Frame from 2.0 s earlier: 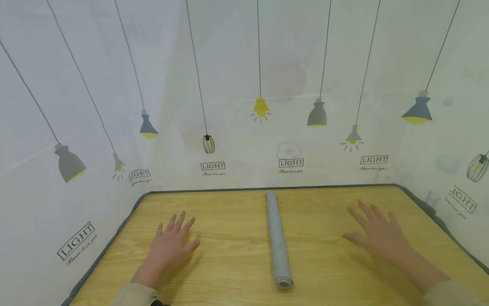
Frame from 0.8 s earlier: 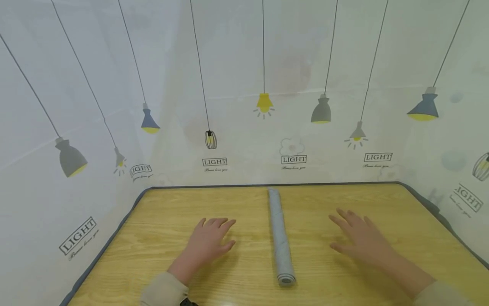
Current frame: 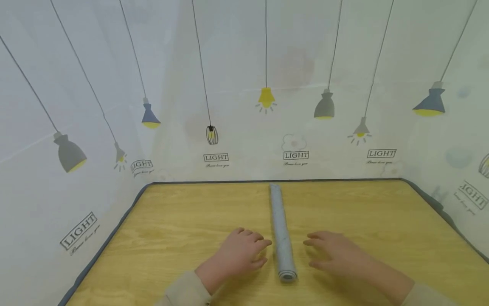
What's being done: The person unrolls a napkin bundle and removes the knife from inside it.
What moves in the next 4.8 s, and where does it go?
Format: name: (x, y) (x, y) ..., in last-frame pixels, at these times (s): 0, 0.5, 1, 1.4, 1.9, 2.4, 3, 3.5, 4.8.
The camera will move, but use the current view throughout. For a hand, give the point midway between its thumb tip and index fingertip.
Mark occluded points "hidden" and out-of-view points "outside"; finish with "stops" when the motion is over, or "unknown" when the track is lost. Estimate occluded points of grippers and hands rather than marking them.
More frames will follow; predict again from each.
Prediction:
gray cloth napkin: (281, 231) (281, 231) (284, 230) (290, 230) (295, 230) (298, 228) (298, 233) (292, 231) (284, 239)
left hand: (268, 246) (273, 258) (278, 253) (287, 250) (293, 251) (311, 255) (311, 263) (299, 266) (283, 265)
right hand: (304, 247) (289, 255) (294, 260) (303, 259) (312, 262) (322, 266) (340, 266) (325, 262) (303, 260)

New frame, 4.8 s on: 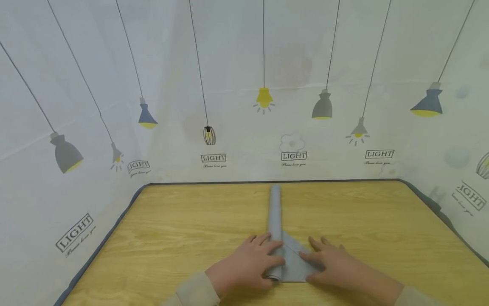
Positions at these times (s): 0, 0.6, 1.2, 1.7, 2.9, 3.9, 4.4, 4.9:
gray cloth napkin: (281, 240) (274, 242) (274, 242) (273, 242) (264, 243) (257, 241) (254, 240) (250, 239)
left hand: (280, 266) (267, 260) (265, 249) (263, 254) (242, 248) (230, 246) (224, 246) (216, 248)

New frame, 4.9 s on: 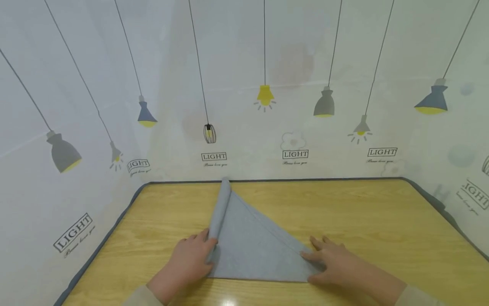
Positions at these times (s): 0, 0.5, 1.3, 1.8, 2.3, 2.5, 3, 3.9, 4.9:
gray cloth napkin: (251, 239) (246, 239) (243, 239) (241, 240) (239, 240) (241, 240) (248, 241) (260, 243) (269, 247)
left hand: (217, 248) (213, 247) (206, 247) (196, 246) (191, 246) (194, 250) (198, 250) (201, 250) (205, 252)
right hand: (302, 262) (301, 262) (301, 262) (301, 261) (303, 262) (308, 262) (320, 263) (339, 266) (358, 272)

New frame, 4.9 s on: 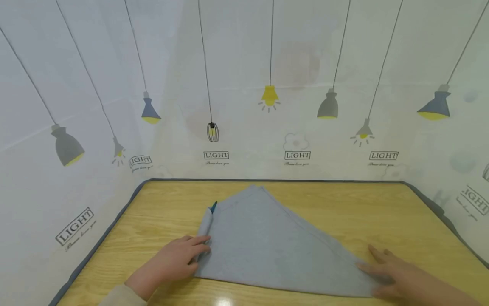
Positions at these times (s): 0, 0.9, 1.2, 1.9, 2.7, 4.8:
gray cloth napkin: (270, 247) (268, 247) (267, 247) (264, 247) (261, 246) (258, 246)
iridescent table knife: (212, 208) (202, 216) (197, 220) (189, 222) (183, 225) (165, 229)
left hand: (206, 250) (200, 253) (196, 253) (184, 249) (179, 249) (164, 247)

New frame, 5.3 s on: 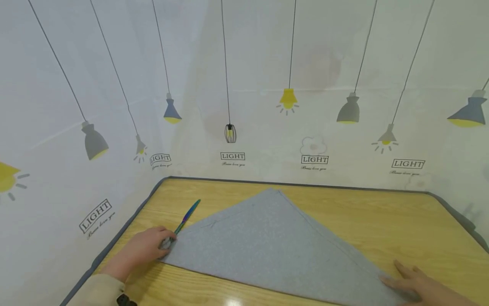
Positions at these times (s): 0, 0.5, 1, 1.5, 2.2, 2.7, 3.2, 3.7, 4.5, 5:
iridescent table knife: (180, 226) (177, 225) (172, 224) (168, 225) (169, 225) (169, 224) (170, 223) (171, 223) (173, 221) (179, 211)
left hand: (177, 243) (172, 241) (167, 238) (164, 242) (177, 222) (179, 217) (177, 219) (177, 221) (180, 222) (186, 208)

